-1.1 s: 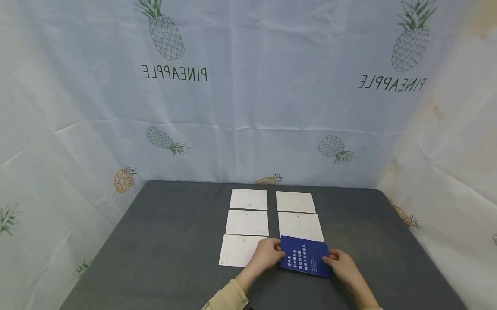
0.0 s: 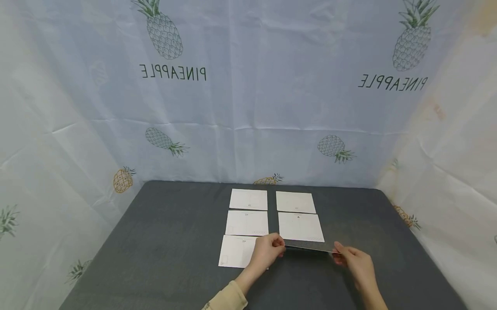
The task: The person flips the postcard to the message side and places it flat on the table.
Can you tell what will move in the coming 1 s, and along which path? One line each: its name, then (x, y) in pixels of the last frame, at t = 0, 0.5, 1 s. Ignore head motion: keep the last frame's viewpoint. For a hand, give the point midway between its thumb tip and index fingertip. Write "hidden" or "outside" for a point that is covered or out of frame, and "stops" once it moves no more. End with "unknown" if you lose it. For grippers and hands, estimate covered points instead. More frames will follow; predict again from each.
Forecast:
right hand: (337, 250) (331, 259) (328, 261)

